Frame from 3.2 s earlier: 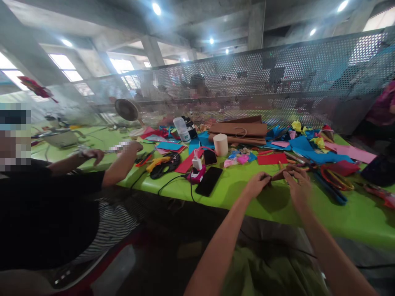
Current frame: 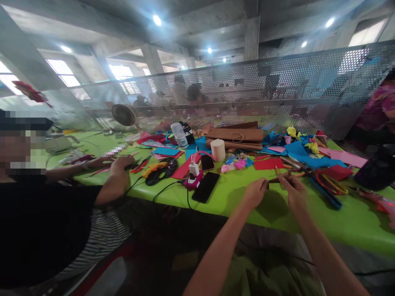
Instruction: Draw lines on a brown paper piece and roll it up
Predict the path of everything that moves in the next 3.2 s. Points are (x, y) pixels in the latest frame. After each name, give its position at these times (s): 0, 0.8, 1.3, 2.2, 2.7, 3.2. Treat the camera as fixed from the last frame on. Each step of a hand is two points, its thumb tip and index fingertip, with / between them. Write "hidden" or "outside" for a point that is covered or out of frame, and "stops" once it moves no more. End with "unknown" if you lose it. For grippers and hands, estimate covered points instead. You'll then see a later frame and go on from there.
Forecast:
small brown paper piece: (275, 180) (270, 174) (262, 164) (271, 161) (271, 163) (270, 165)
left hand: (267, 182)/(268, 189) (265, 175)/(266, 186) (259, 165)/(260, 175) (264, 164)/(265, 173) (261, 168)/(262, 171) (260, 172)/(260, 175)
right hand: (281, 178)/(279, 180) (273, 173)/(272, 175) (265, 162)/(265, 165) (272, 161)/(271, 162) (274, 160)/(273, 164) (273, 161)/(272, 167)

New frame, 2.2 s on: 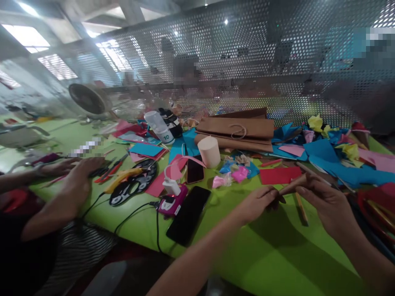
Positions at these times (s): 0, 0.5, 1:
left hand: (280, 192)/(280, 203) (274, 194)/(274, 197) (271, 197)/(271, 203)

